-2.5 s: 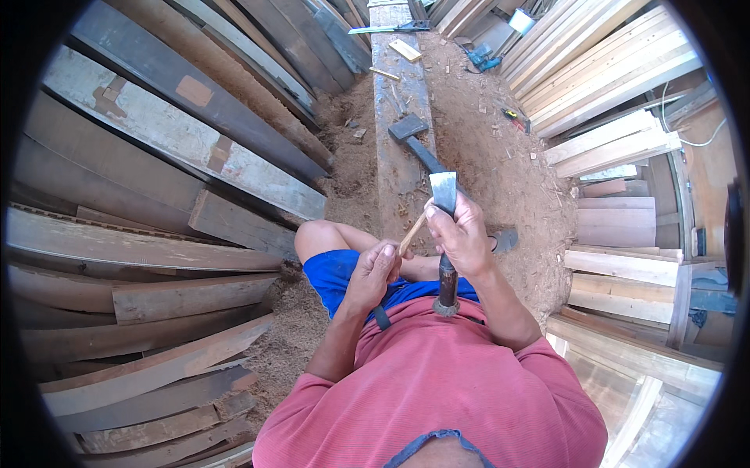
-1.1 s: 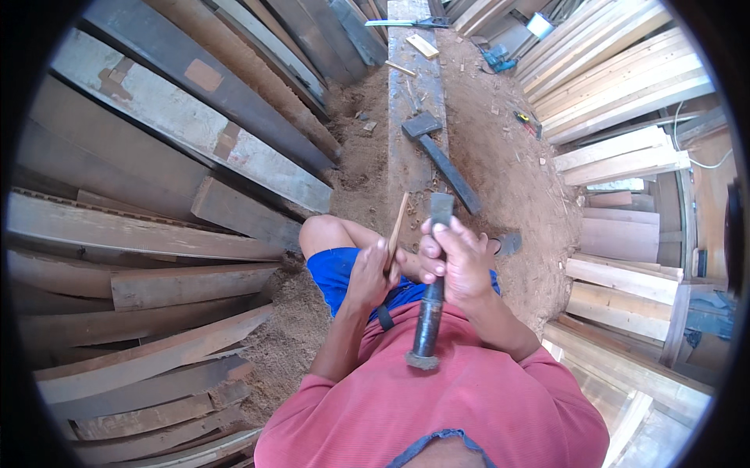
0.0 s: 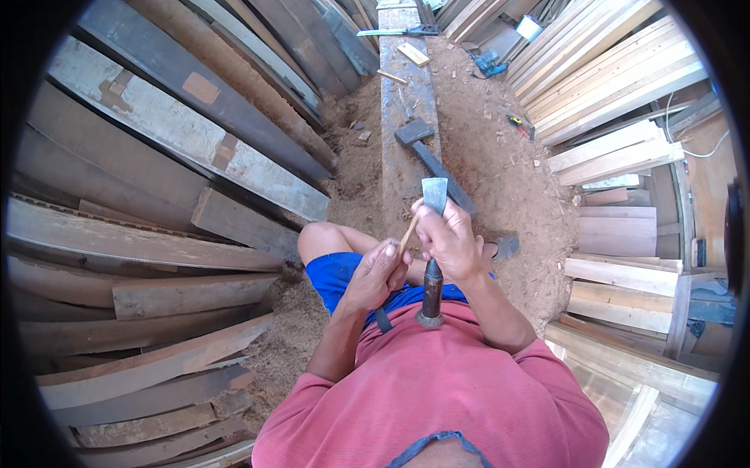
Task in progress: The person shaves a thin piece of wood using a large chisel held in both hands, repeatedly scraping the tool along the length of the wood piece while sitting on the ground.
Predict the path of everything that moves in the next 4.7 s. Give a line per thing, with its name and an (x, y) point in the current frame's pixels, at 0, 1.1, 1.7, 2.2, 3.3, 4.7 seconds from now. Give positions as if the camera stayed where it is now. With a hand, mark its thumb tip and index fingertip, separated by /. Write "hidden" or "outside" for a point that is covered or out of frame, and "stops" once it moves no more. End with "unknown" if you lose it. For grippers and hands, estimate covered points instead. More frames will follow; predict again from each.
large chisel with dark handle: (434, 254) (447, 292) (404, 309) (412, 305) (418, 284) (409, 288)
thin wooden stick: (405, 239) (371, 263) (384, 229) (393, 234) (394, 229) (388, 214)
left hand: (388, 243)/(408, 258) (362, 269)/(372, 281) (375, 245)/(383, 235) (388, 254)/(388, 245) (383, 230)/(393, 243) (377, 221)/(389, 233)
right hand: (423, 209)/(418, 211) (458, 237)/(447, 245) (392, 257)/(383, 268) (406, 254)/(394, 264) (417, 226)/(406, 231) (408, 233)/(396, 239)

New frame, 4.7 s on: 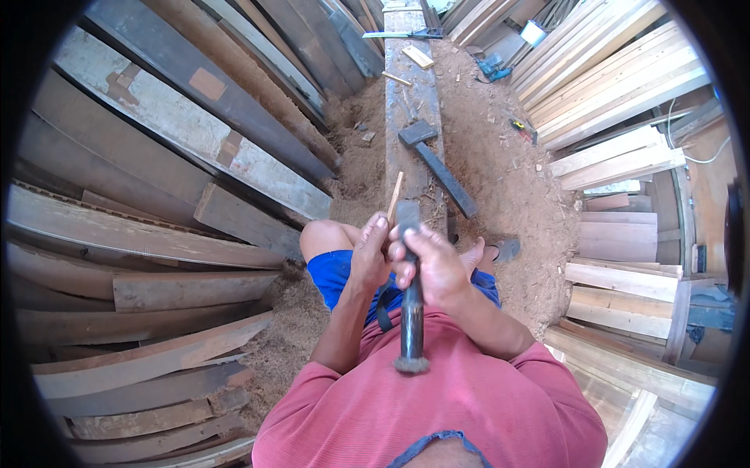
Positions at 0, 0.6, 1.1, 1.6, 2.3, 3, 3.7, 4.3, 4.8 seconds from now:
large chisel with dark handle: (411, 284) (445, 282) (432, 252) (405, 302) (408, 301) (406, 304) (401, 304) (437, 284) (439, 246)
thin wooden stick: (391, 211) (391, 260) (399, 232) (391, 208) (393, 213) (391, 217) (385, 208) (394, 229) (403, 249)
left hand: (380, 217)/(392, 229) (379, 267)/(389, 282) (387, 243)/(404, 265) (375, 220)/(387, 238) (373, 229)/(381, 249) (377, 244)/(380, 246) (367, 216)/(382, 234) (396, 278)/(396, 294) (388, 247)/(406, 272)
right hand: (411, 229)/(399, 235) (455, 233)/(438, 238) (426, 205)/(415, 204) (402, 250)/(391, 257) (405, 248)/(395, 256) (393, 256)/(386, 264) (383, 254)/(376, 262) (437, 248)/(424, 255) (421, 210)/(416, 217)

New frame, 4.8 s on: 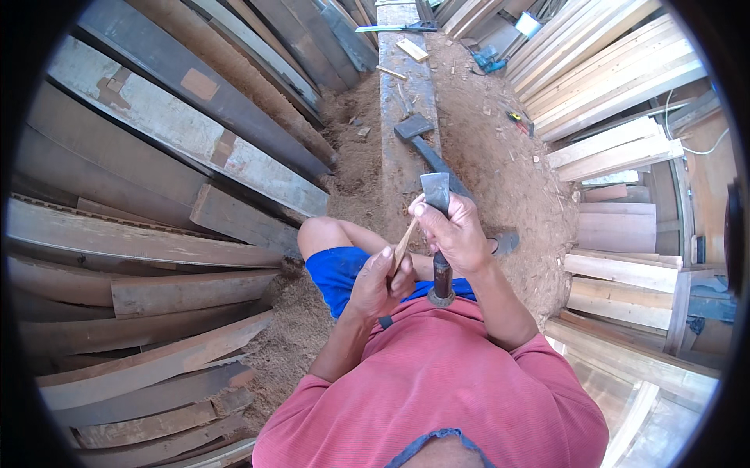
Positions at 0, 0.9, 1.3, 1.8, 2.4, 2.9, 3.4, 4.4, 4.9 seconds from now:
large chisel with dark handle: (439, 242) (402, 291) (407, 299) (418, 285) (442, 255) (445, 248) (425, 269) (451, 249) (445, 248)
thin wooden stick: (402, 246) (391, 205) (387, 212) (391, 225) (391, 238) (405, 244) (397, 231) (407, 239) (412, 227)
left hand: (387, 245)/(405, 270) (374, 209)/(389, 224) (374, 228)/(388, 235) (380, 234)/(387, 249) (384, 249)/(392, 259) (403, 253)/(404, 254) (389, 225)/(400, 239) (406, 246)/(407, 253) (400, 232)/(414, 247)
right hand: (420, 207)/(415, 214) (393, 234)/(384, 240) (396, 248)/(385, 256) (408, 226)/(398, 236) (424, 213)/(424, 221) (426, 213)/(428, 216) (429, 212)/(419, 212) (432, 213)/(433, 215) (452, 196)/(439, 195)

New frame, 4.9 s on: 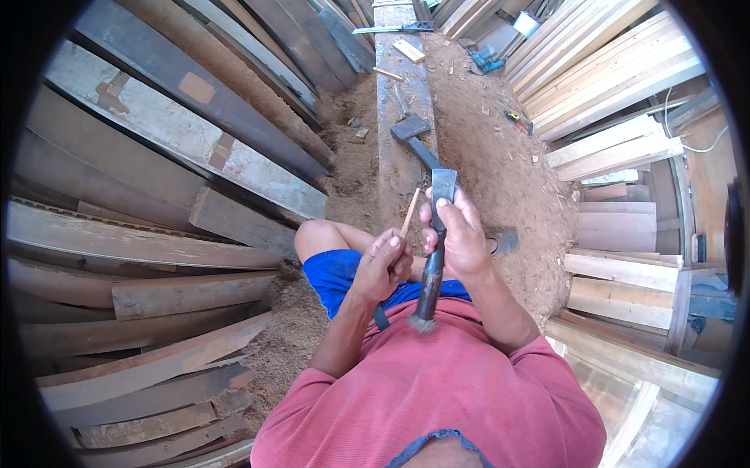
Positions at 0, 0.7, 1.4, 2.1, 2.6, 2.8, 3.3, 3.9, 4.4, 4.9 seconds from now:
large chisel with dark handle: (437, 249) (425, 292) (410, 301) (401, 292) (409, 295) (400, 302) (445, 285) (430, 255) (397, 304) (445, 286)
thin wooden stick: (404, 228) (396, 257) (387, 223) (381, 200) (376, 227) (380, 215) (390, 286) (393, 229) (381, 211) (386, 266)
left hand: (393, 234)/(407, 249) (386, 254)/(393, 275) (373, 241)/(384, 257) (363, 207)/(380, 224) (362, 229)/(379, 249) (364, 222)/(376, 237) (382, 282)/(387, 301) (382, 238)/(399, 255) (366, 226)/(380, 240) (373, 273)/(383, 292)
right hand: (444, 197)/(431, 196) (425, 239)/(413, 249) (400, 250)/(389, 261) (388, 236)/(380, 244) (397, 240)/(390, 252) (383, 249)/(377, 261) (457, 234)/(440, 243) (430, 199)/(420, 202) (381, 251)/(371, 262) (458, 233)/(444, 245)

